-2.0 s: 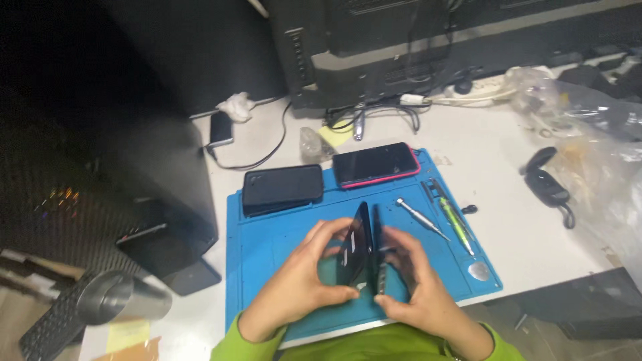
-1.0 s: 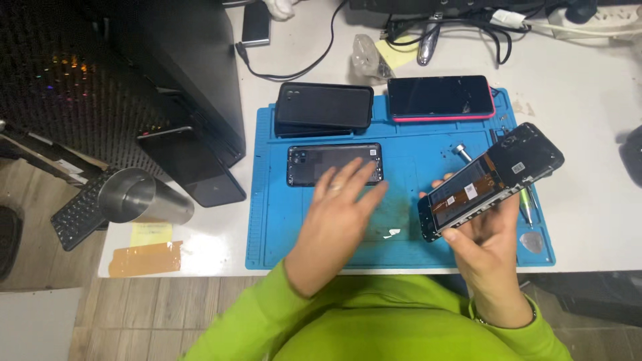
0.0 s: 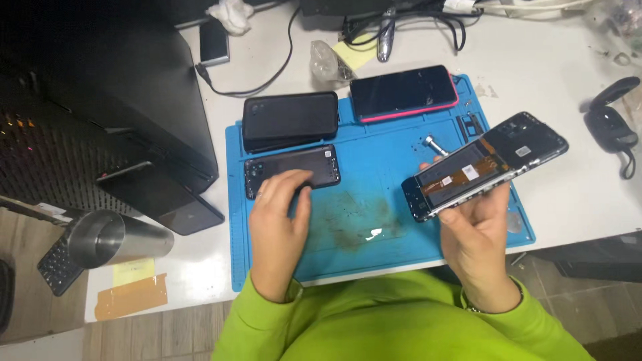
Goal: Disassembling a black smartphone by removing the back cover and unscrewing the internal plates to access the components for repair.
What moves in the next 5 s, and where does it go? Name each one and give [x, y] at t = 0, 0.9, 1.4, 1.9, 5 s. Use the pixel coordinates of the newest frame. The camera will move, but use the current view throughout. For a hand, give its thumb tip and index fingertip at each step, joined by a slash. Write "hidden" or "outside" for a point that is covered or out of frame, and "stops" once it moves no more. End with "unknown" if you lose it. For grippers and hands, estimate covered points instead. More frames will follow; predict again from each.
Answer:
black smartphone body with exposed battery: [485, 166] [379, 225] [319, 217] [356, 225] [357, 227]
silver precision screwdriver: [437, 148] [437, 148] [437, 148] hidden [513, 133]
left hand: [306, 190]/[314, 175] [381, 254]/[377, 200] [322, 244]/[305, 192] [354, 253]/[352, 205] [319, 244]/[327, 232]
right hand: [435, 208]/[483, 150] [379, 247]/[386, 230] [392, 195]/[389, 185] [396, 172]/[401, 171] [502, 148]/[553, 115]

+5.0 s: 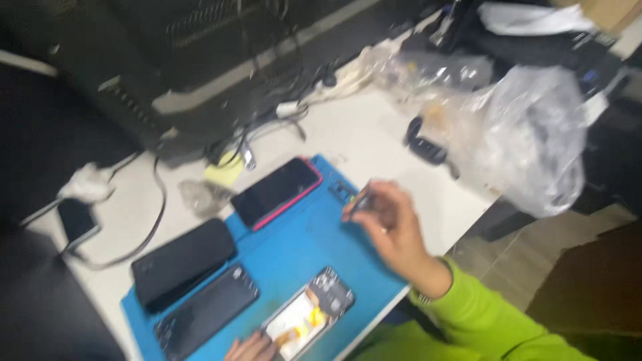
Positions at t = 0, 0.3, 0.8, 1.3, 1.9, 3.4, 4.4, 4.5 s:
silver precision screwdriver: [359, 204] [356, 207] [339, 223] [339, 231] [308, 266] [251, 300] stops
left hand: [277, 359]/[279, 342] outside/[263, 332] outside/[261, 333] outside/[266, 321] outside/[253, 319] outside/[253, 319] stops
right hand: [358, 218]/[371, 187] [349, 218]/[362, 177] [338, 235]/[331, 201] [339, 239]/[348, 192] [316, 275]/[308, 218] [257, 310]/[242, 268] [259, 315]/[240, 273] [265, 303]/[241, 268]

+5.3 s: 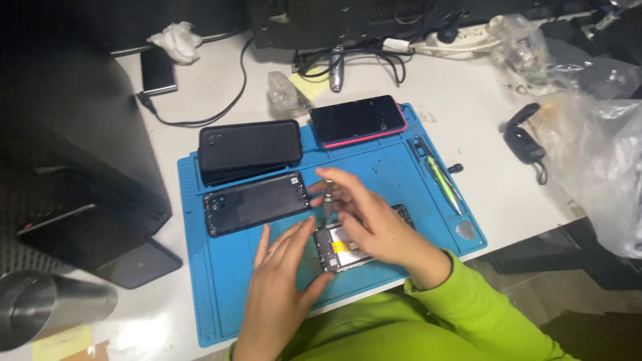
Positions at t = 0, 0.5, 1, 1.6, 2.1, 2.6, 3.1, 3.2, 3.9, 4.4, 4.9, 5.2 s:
right hand: [337, 215]/[317, 174] [325, 218]/[315, 178] [334, 221]/[315, 179] [349, 208]/[319, 178] [331, 212]/[328, 169] [330, 211]/[329, 168] [329, 221]/[315, 181] [326, 218]/[314, 180] [337, 215]/[322, 179] [338, 208]/[326, 174] [336, 217]/[327, 184] [335, 215]/[328, 178]

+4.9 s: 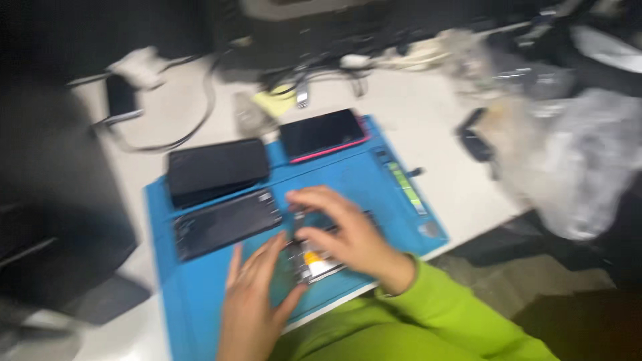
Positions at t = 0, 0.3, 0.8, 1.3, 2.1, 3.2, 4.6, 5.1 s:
silver precision screwdriver: [299, 223] [302, 214] [299, 212] [296, 211] [298, 208] [297, 227] [290, 240] [303, 236]
left hand: [305, 286]/[286, 236] [302, 283]/[281, 232] [304, 283]/[283, 233] [305, 286]/[282, 233] [306, 283]/[291, 245] stops
right hand: [300, 227]/[289, 196] [299, 226]/[290, 191] [292, 225]/[287, 182] [304, 227]/[285, 186] [300, 220]/[294, 182] [299, 242]/[298, 199] [289, 257]/[281, 218] [298, 249]/[285, 216]

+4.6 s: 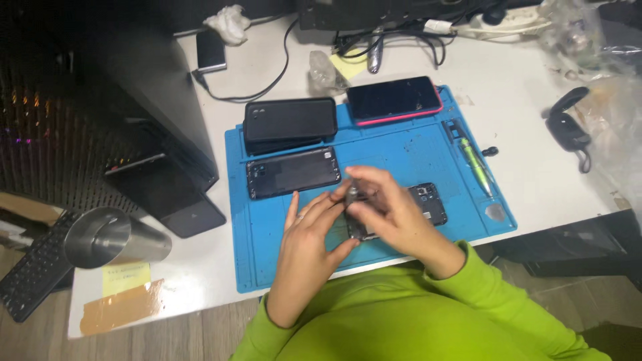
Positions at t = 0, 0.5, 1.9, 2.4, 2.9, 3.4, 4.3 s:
silver precision screwdriver: [353, 194] [367, 190] [360, 188] stops
right hand: [349, 210]/[348, 172] [361, 201]/[353, 168] [372, 195]/[361, 161] [361, 201]/[354, 171] [356, 200]/[356, 161] [362, 196]/[352, 166] [365, 193]/[355, 164]

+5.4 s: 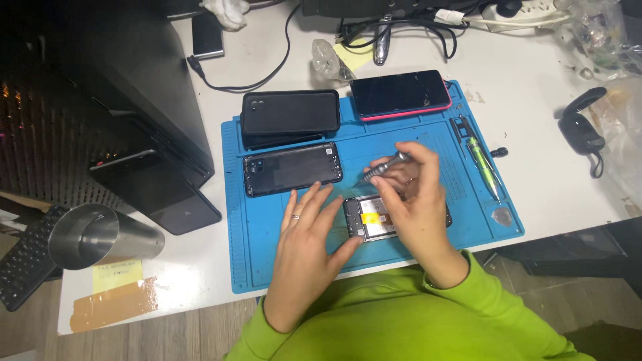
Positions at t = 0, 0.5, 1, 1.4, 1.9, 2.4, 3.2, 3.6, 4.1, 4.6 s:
silver precision screwdriver: [382, 168] [389, 166] [380, 181] [375, 184] [365, 196] [367, 190] [363, 186] [368, 185] stops
left hand: [362, 238]/[342, 199] [381, 246]/[347, 185] [370, 246]/[347, 198] stops
right hand: [375, 181]/[397, 152] [380, 179]/[405, 147] [372, 196]/[389, 154] [372, 199]/[381, 158] [369, 205]/[365, 171] [365, 205]/[372, 162] [369, 195]/[362, 161] [373, 191]/[371, 154] [363, 200]/[365, 156] [364, 200]/[371, 157]

